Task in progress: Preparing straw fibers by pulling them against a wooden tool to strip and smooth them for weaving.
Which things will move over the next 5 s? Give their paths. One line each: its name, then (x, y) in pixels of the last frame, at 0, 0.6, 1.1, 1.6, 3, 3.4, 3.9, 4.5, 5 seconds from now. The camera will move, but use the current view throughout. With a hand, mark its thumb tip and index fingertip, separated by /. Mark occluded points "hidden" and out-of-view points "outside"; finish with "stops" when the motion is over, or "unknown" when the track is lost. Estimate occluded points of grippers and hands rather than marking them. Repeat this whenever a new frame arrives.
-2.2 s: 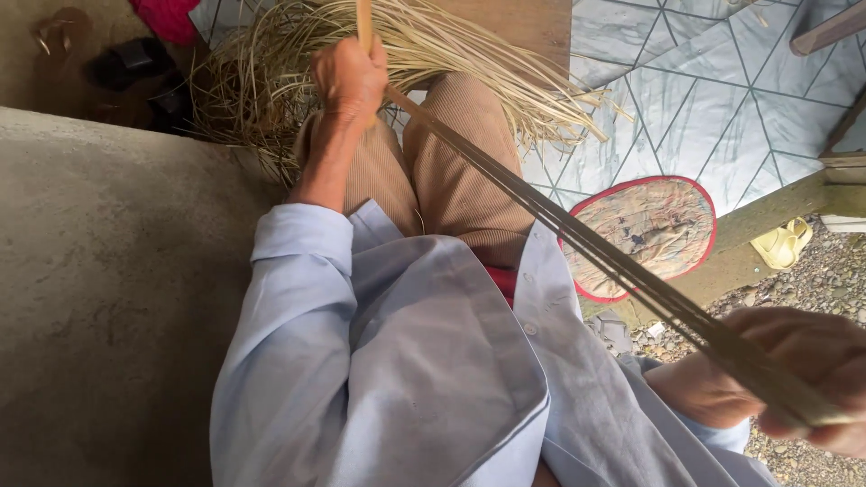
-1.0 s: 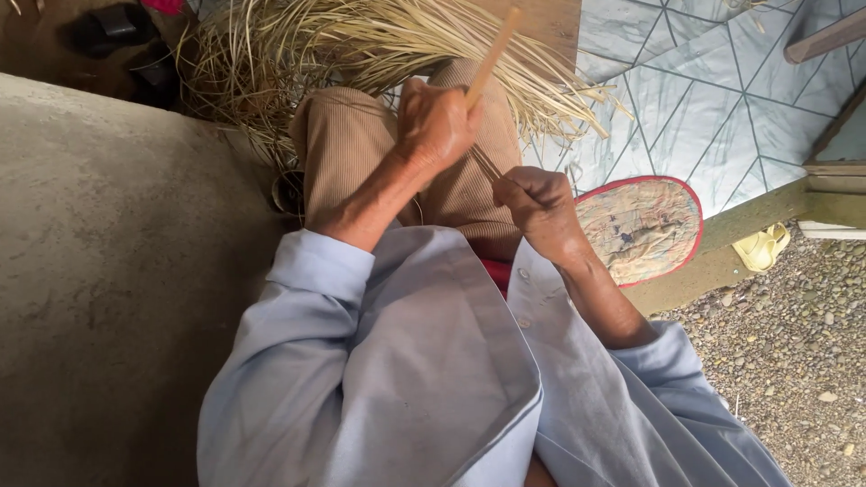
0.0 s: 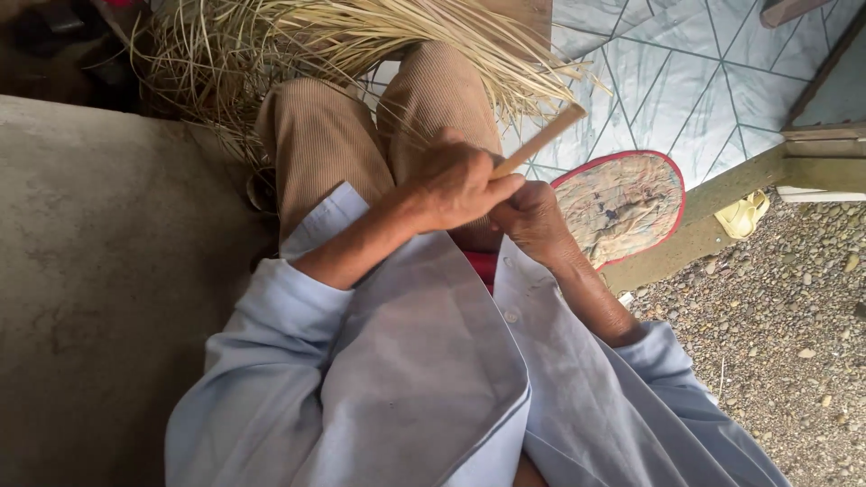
flat wooden stick tool: (507, 165) (431, 71) (307, 30) (433, 140) (320, 79) (492, 189) (354, 26) (273, 59) (510, 165)
small bunch of straw strands: (417, 135) (448, 154) (450, 135) (470, 147) (461, 131) (423, 119) (439, 142) (422, 143) (412, 128)
left hand: (514, 179)/(487, 190) (429, 94)/(416, 105) (330, 26)/(314, 43) (472, 160)/(460, 164) (356, 82)/(376, 84) (523, 162)/(524, 165) (373, 8)/(376, 47) (300, 44)/(301, 75) (510, 188)/(506, 184)
right hand: (483, 203)/(486, 217) (520, 224)/(519, 238) (524, 207)/(518, 217) (494, 179)/(487, 192) (512, 182)/(504, 192) (520, 174)/(521, 183) (504, 229)/(497, 238) (491, 216)/(488, 227) (491, 202)/(498, 217)

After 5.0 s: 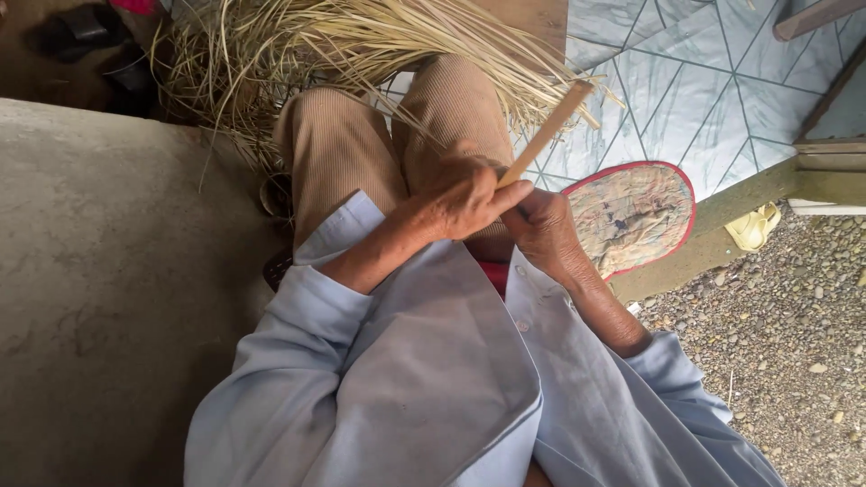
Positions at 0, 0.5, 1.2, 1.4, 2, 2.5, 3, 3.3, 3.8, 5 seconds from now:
flat wooden stick tool: (517, 168) (462, 88) (395, 68) (516, 193) (368, 31) (443, 68) (531, 110) (432, 36) (417, 59) (334, 27)
small bunch of straw strands: (419, 130) (472, 169) (469, 136) (434, 118) (456, 146) (470, 161) (515, 178) (496, 162) (471, 143) (431, 152)
left hand: (517, 191)/(512, 186) (463, 101)/(452, 121) (422, 83)/(419, 74) (544, 182)/(537, 179) (380, 15)/(383, 40) (453, 87)/(432, 96) (534, 129)/(511, 139) (435, 41)/(427, 62) (427, 68)/(411, 99) (339, 29)/(327, 53)
right hand: (497, 205)/(504, 220) (511, 220)/(507, 232) (545, 195)/(537, 200) (546, 182)/(545, 191) (528, 229)/(524, 242) (521, 225)/(516, 228) (527, 216)/(523, 239) (589, 271)/(585, 267) (607, 210)/(624, 173) (545, 243)/(542, 260)

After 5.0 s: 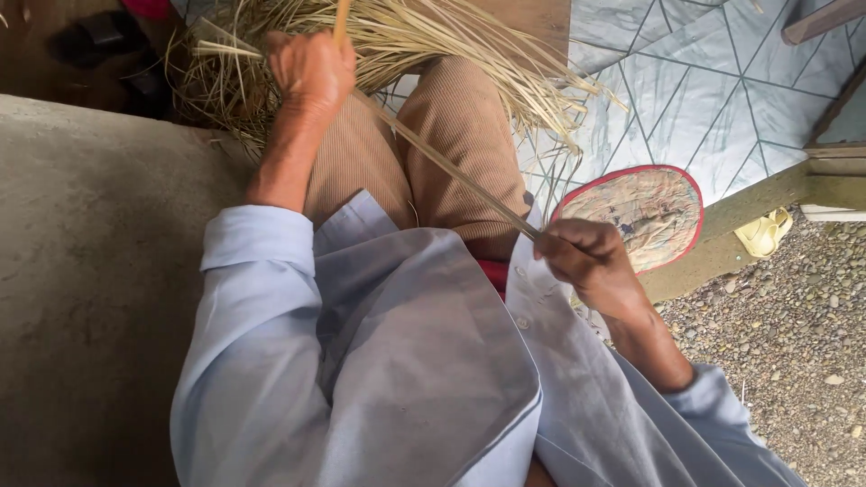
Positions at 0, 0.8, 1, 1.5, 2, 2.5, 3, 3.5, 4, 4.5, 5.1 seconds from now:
flat wooden stick tool: (340, 34) (480, 170) (423, 84) (285, 18) (533, 173) (382, 43) (290, 19) (545, 213) (358, 38) (288, 3) (532, 144)
small bunch of straw strands: (433, 156) (493, 202) (474, 157) (425, 158) (504, 197) (461, 174) (436, 172) (535, 217) (474, 182) (450, 183) (513, 199)
left hand: (344, 36)/(332, 59) (515, 155)/(496, 161) (442, 71)/(434, 87) outside/(297, 26) (541, 191)/(514, 192) (384, 52)/(375, 69) (301, 10)/(292, 33) (564, 214)/(569, 195) (372, 25)/(370, 46) outside/(297, 6) (529, 159)/(507, 168)
right hand: (545, 245)/(541, 261) (512, 186)/(514, 200) (510, 206)/(509, 225) (555, 265)/(551, 280) (498, 213)/(503, 228) (554, 272)/(549, 276) (584, 295)/(578, 299) (559, 206)/(568, 213) (559, 280)/(552, 286) (586, 290)/(579, 294) (514, 214)/(516, 234)

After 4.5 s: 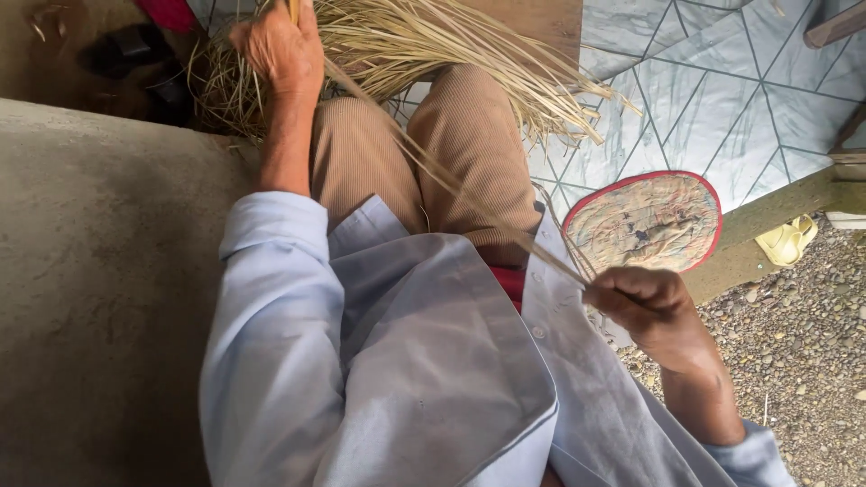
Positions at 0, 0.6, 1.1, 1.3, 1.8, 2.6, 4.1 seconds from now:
flat wooden stick tool: (294, 16) (536, 147) (324, 28) (273, 15) (501, 188) (263, 23) (306, 92)
small bunch of straw strands: (453, 187) (517, 202) (462, 184) (454, 188) (534, 188) (459, 183) (487, 168)
left hand: outside/(303, 18) (533, 161)/(511, 171) (325, 24)/(323, 48) (264, 16)/(264, 34) (534, 184)/(527, 168) (272, 5)/(279, 39) (311, 40)/(299, 56)
right hand: (593, 292)/(585, 297) (518, 217)/(520, 237) (600, 305)/(593, 302) (626, 317)/(615, 310) (546, 204)/(541, 211) (604, 304)/(598, 299) (676, 263)/(675, 248)

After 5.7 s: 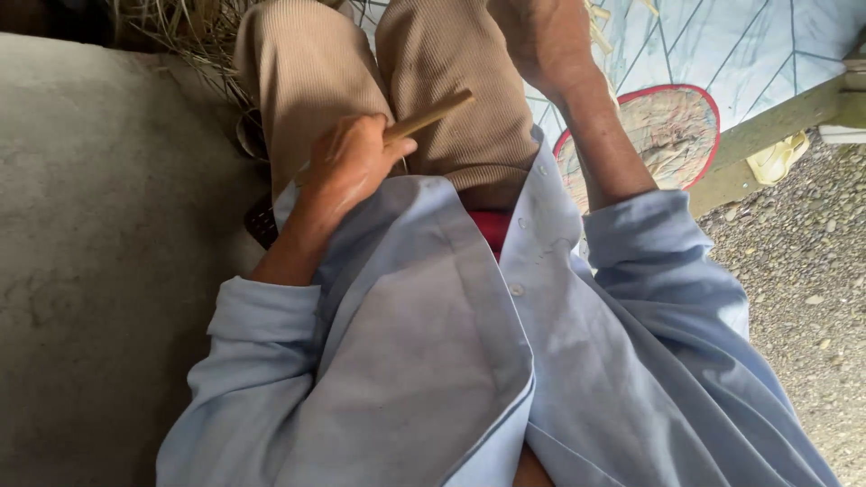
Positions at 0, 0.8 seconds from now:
flat wooden stick tool: (395, 133) outside
left hand: (410, 145)/(386, 149) (36, 116)/(33, 121)
right hand: (499, 3)/outside (493, 10)/(498, 33)

